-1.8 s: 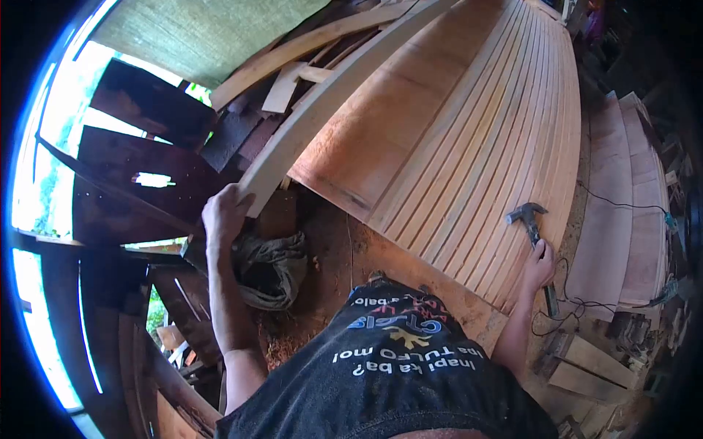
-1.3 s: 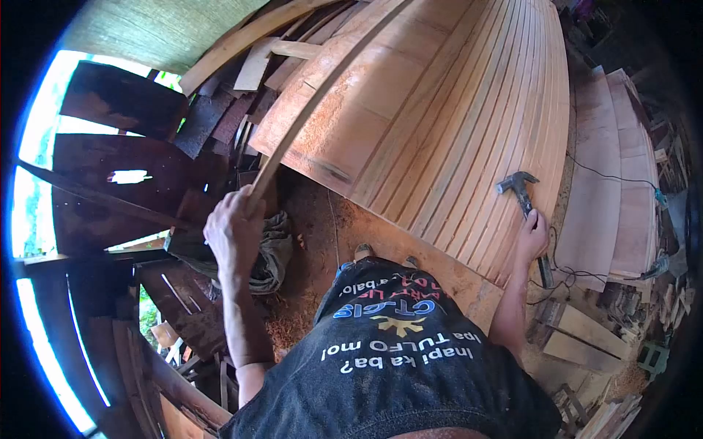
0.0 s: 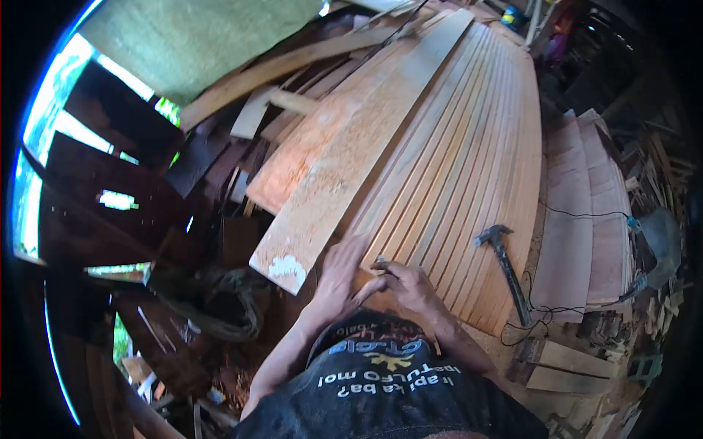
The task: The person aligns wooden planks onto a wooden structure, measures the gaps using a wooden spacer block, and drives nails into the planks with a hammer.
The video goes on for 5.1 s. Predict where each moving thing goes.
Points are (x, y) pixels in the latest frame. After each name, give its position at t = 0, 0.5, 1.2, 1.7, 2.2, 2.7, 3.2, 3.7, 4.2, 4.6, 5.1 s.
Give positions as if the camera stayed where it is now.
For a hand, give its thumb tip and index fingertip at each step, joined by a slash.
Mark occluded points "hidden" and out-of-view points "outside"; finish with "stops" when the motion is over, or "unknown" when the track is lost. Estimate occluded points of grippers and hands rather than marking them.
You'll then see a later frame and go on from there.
long white-faced wooden plank: (360, 143) (350, 152) (341, 176) stops
long metal nail: (380, 264) (463, 245) (463, 251) stops
left hand: (380, 282)/(368, 240) (307, 281)/(287, 256) (418, 173)/(393, 150) (433, 93)/(418, 80) (406, 108)/(387, 93) (368, 154)/(347, 132) (340, 181)/(331, 155) (352, 204)/(329, 180) (211, 255)/(207, 247) (393, 175)/(378, 145) (324, 228)/(329, 217)
right hand: (381, 279)/(377, 266) (467, 251)/(468, 242) (460, 263)/(467, 255) (459, 262)/(466, 255) (461, 262)/(465, 254) (460, 267)/(462, 258) (457, 269)/(459, 262) (456, 264)/(456, 260) (458, 268)/(459, 265) (460, 267)/(460, 265) (474, 271)/(473, 265)

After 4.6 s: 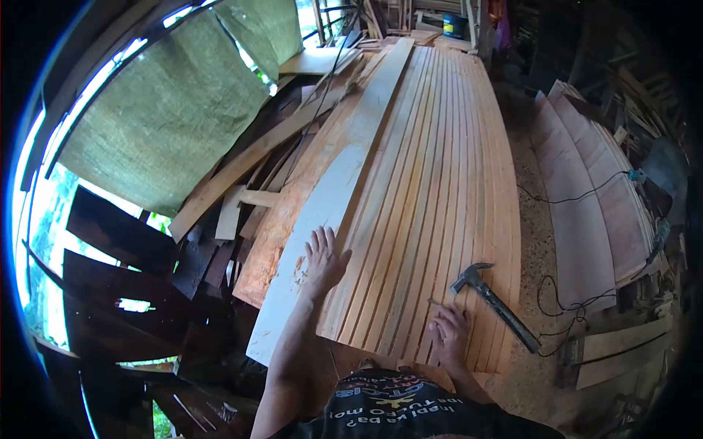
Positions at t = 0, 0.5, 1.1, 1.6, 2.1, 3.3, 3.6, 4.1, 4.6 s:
left hand: (346, 253)/(326, 230) (287, 321)/(290, 311) (249, 391)/(253, 391) (271, 390)/(278, 394) (238, 365)/(255, 356) (282, 406)/(284, 403) (292, 416)/(295, 416) (288, 407)/(291, 408) (231, 370)/(240, 366)
right hand: (433, 324)/(435, 321) (448, 324)/(446, 319) (462, 328)/(462, 324) (421, 338)/(421, 335) (420, 335)/(422, 331) (440, 318)/(447, 312) (441, 312)/(456, 299) (441, 311)/(447, 306) (436, 312)/(445, 307)

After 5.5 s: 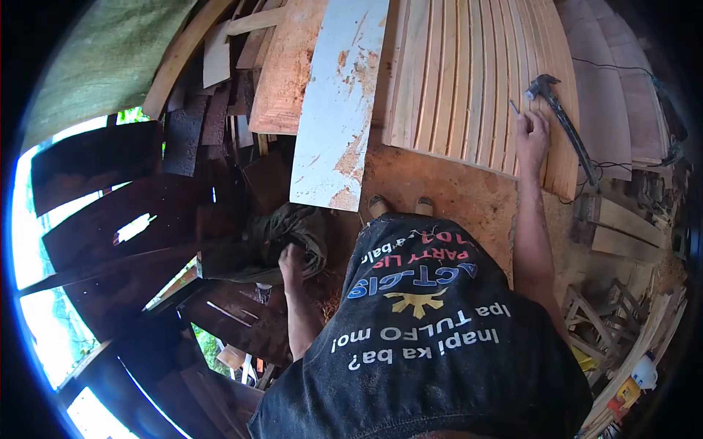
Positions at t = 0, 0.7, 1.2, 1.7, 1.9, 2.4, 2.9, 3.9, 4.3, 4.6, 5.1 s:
left hand: (292, 245)/(298, 249) (341, 271)/(340, 274) (234, 176)/(229, 162) (451, 100)/(426, 67) (447, 119)/(423, 87) (427, 170)/(415, 154) (482, 140)/(480, 121) unknown
right hand: (522, 115)/(527, 113) (522, 116)/(527, 113) (523, 115)/(527, 112) (524, 115)/(525, 115) (523, 114)/(521, 115) (556, 141)/(552, 134) (556, 255)/(554, 261) (560, 234)/(557, 236) (571, 248)/(570, 252) (581, 224)/(582, 228) (600, 150)/(598, 153)

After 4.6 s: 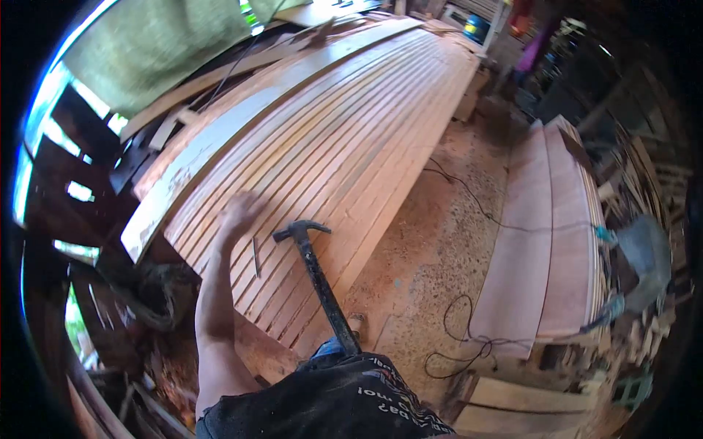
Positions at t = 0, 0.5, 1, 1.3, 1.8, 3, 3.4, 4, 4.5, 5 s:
claw hammer with black handle: (319, 280) (324, 273) (322, 237) (316, 198) (394, 107) (478, 82) (454, 56) (416, 42) (417, 43) (448, 58)
left hand: (262, 209)/(253, 198) (329, 255)/(326, 236) (319, 208)/(302, 185) (323, 170)/(294, 159) (398, 88)/(378, 79) (410, 54)/(396, 50) (402, 46)/(390, 43) stops
right hand: (418, 401)/(419, 405) (458, 324)/(456, 327) (467, 285)/(465, 287) (478, 266)/(475, 269) (485, 145)/(480, 148) (486, 85)/(482, 84) (464, 61)/(459, 56) (423, 45)/(417, 37) (424, 44)/(417, 39) (454, 55)/(449, 54)

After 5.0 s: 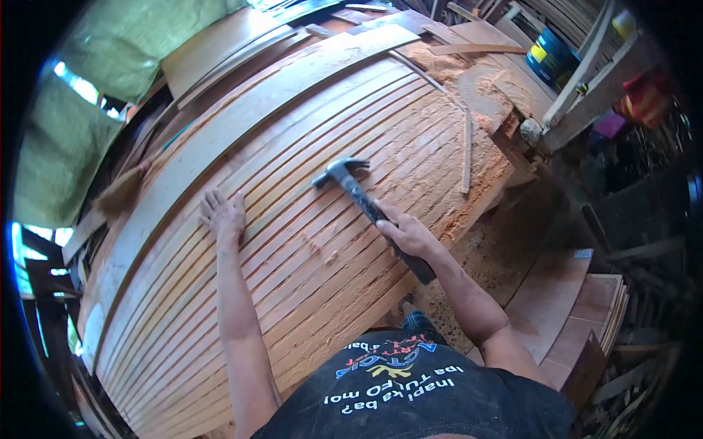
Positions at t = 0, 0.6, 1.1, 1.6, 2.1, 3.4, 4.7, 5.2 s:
thin wooden spacer stick: (467, 151) (448, 129) (371, 121) (444, 103) (485, 151) (453, 171) stops
right hand: (384, 217)/(379, 199) (463, 166)/(462, 151) (404, 139)/(399, 132) (462, 128)/(460, 122) (498, 180)/(496, 176) (472, 182)/(473, 182) (297, 290)/(289, 284) (264, 296)/(253, 276)

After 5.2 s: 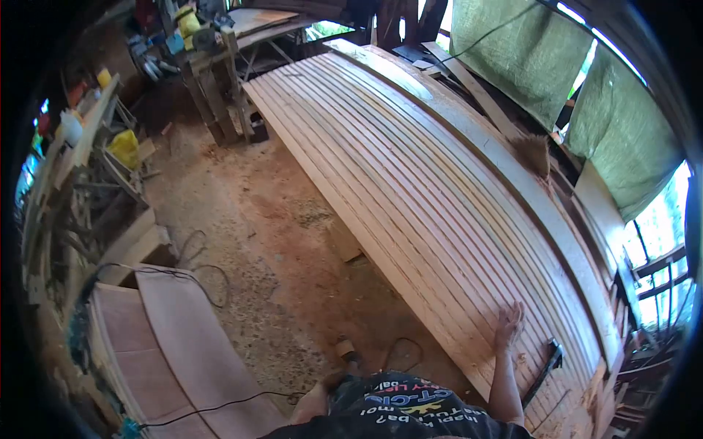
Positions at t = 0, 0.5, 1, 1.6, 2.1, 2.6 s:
left hand: (347, 378)/(346, 376) (331, 367)/(332, 364) (365, 278)/(356, 257) (472, 327)/(477, 303) (466, 319)/(474, 300) (461, 312)/(462, 291)
right hand: (503, 310)/(517, 302) (473, 326)/(477, 317) (410, 394)/(408, 393) (406, 422)/(402, 423) (398, 437)/(394, 437) (415, 436)/(409, 435)

